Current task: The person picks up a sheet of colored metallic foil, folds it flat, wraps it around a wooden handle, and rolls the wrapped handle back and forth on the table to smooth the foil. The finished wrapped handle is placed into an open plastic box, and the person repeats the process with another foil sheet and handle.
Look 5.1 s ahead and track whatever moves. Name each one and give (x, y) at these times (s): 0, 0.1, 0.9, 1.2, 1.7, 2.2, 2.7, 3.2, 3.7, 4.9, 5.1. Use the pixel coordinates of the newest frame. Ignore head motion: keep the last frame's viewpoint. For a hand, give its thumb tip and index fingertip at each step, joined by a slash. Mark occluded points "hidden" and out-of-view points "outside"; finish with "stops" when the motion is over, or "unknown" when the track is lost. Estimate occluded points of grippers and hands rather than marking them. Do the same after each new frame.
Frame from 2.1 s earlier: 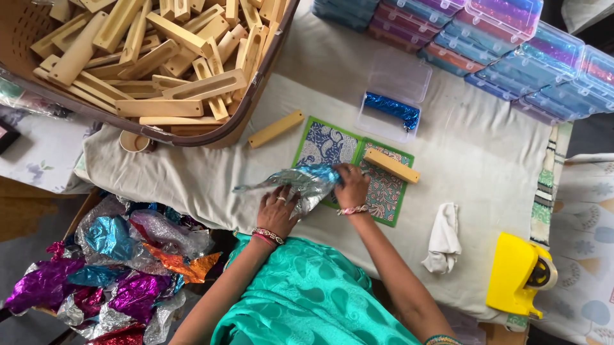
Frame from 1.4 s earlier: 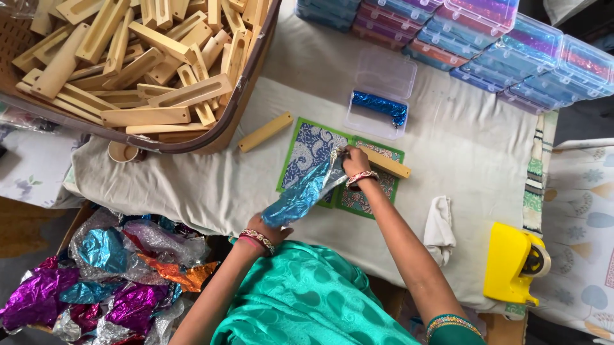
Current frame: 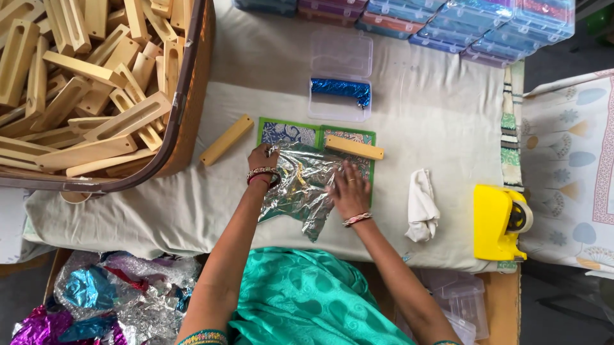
blue and silver foil sheet: (301, 186) (305, 186) (303, 176) (306, 176) (309, 176) (314, 173) (309, 168) (300, 173) (313, 170) (323, 179) (324, 181)
left hand: (279, 150)/(272, 149) (280, 149)/(272, 149) (294, 182)/(297, 162) (299, 187)/(295, 157) (302, 185)/(293, 158) (329, 182)/(335, 154) (331, 183)/(329, 152) (331, 175)/(333, 148) (319, 163)/(320, 139) (299, 148)/(286, 114) (290, 148)/(291, 125)
right hand: (328, 187)/(337, 166) (336, 189)/(344, 170) (297, 200)/(294, 177) (334, 191)/(356, 174) (339, 171)/(345, 170) (345, 166)/(349, 161) (352, 181)/(358, 167) (338, 165)/(348, 157) (338, 175)/(344, 174) (356, 166)/(349, 158) (362, 170)/(352, 164)

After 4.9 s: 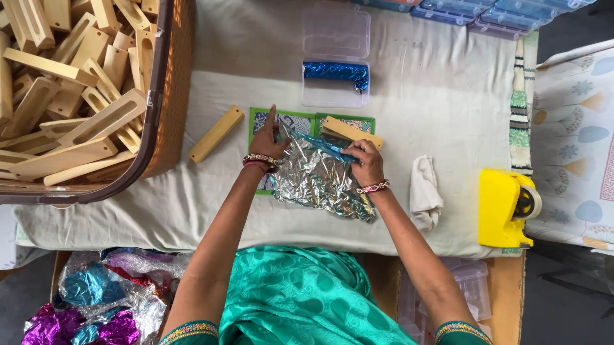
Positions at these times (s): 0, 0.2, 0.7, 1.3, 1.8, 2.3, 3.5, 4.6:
blue and silver foil sheet: (317, 174) (318, 176) (324, 185) (326, 197) (314, 195) (316, 194) (303, 175) (305, 178)
left hand: (290, 141)/(275, 106) (282, 142)/(282, 116) (280, 148)/(286, 143) (299, 169)/(296, 143) (295, 176)/(292, 146) (303, 222)/(304, 194) (267, 184)/(256, 183) (307, 195)/(307, 169)
right hand: (352, 159)/(343, 152) (358, 164)/(347, 158) (360, 168)/(355, 167) (365, 180)/(359, 181) (318, 185)/(321, 164) (312, 197)/(317, 171) (311, 193)/(323, 171) (347, 161)/(371, 156)

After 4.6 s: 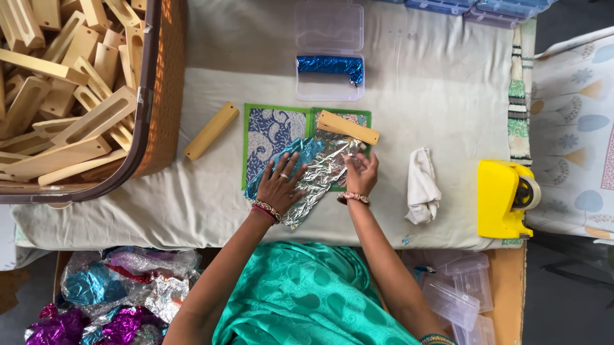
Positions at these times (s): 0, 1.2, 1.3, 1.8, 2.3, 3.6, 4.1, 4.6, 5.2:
blue and silver foil sheet: (304, 174) (292, 176) (292, 176) (289, 175) (294, 176) (294, 171) (291, 177) stops
wooden handle: (348, 127) (348, 127) (348, 127) (348, 127) (348, 127) (342, 133) (316, 148) (314, 148) (309, 148)
left hand: (306, 191)/(305, 164) (312, 191)/(314, 164) (312, 193)/(312, 165) (311, 193)/(308, 163) (310, 193)/(310, 161) (313, 182)/(307, 155) (316, 183)/(308, 156) (304, 192)/(293, 159) (282, 214)/(278, 184)
right hand: (346, 157)/(370, 150) (328, 188)/(327, 165) (331, 190)/(331, 170) (312, 171)/(312, 153) (343, 181)/(345, 177) (342, 143)/(343, 123) (316, 159)/(323, 137) (316, 161)/(320, 139) (312, 158)/(313, 137)

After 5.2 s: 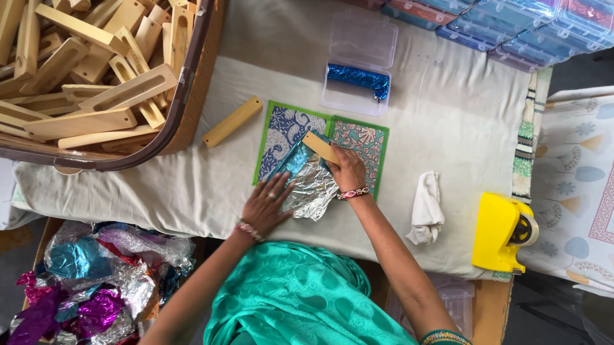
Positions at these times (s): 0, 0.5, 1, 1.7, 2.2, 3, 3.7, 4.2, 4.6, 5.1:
blue and silver foil sheet: (305, 182) (304, 181) (310, 184) (306, 182) (305, 178) (323, 177) stops
wooden handle: (326, 152) (327, 152) (329, 156) (326, 157) (327, 158) (339, 153) (336, 150) (336, 160) hidden hidden
left hand: (292, 213)/(292, 182) (290, 151)/(285, 140) (312, 144)/(298, 124) (310, 145)/(302, 135) (307, 151)/(306, 132) (311, 141)/(321, 134) (312, 142)/(319, 131) (312, 156)/(318, 150) (308, 170)/(316, 157) (307, 172)/(314, 155)
right hand: (328, 163)/(333, 142) (328, 164)/(334, 142) (362, 156)/(367, 148) (345, 171)/(354, 156) (340, 178)/(350, 164) (354, 164)/(360, 150) (351, 161)/(354, 153) (348, 170)/(349, 159) (349, 170)/(347, 164) (346, 168)/(353, 163)

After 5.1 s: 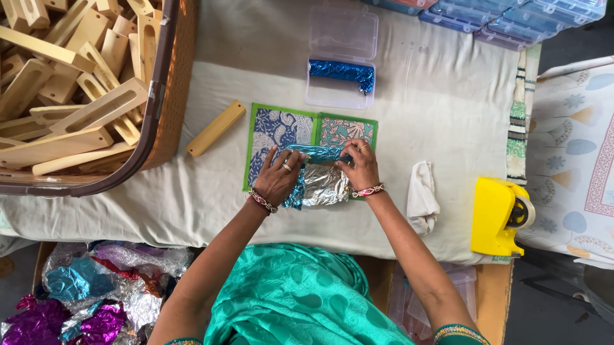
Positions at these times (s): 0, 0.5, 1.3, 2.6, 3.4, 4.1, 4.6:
left hand: (297, 172)/(302, 154) (296, 174)/(302, 157) (299, 196)/(296, 171) (297, 163)/(298, 146) (303, 161)/(303, 143) (298, 169)/(302, 155) (292, 173)/(297, 155)
right hand: (337, 165)/(344, 158) (335, 164)/(342, 151) (333, 177)/(337, 157) (340, 169)/(344, 151) (344, 170)/(345, 153) (337, 172)/(344, 157) (346, 176)/(343, 154)

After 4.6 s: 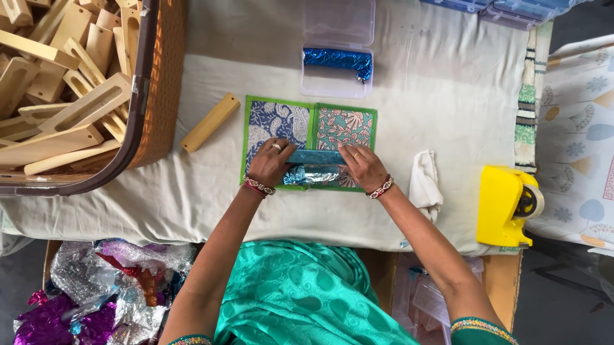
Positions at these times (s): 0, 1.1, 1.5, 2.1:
right hand: (343, 166)/(339, 143) (339, 167)/(342, 149) (337, 160)/(340, 145) (308, 176)/(315, 151)

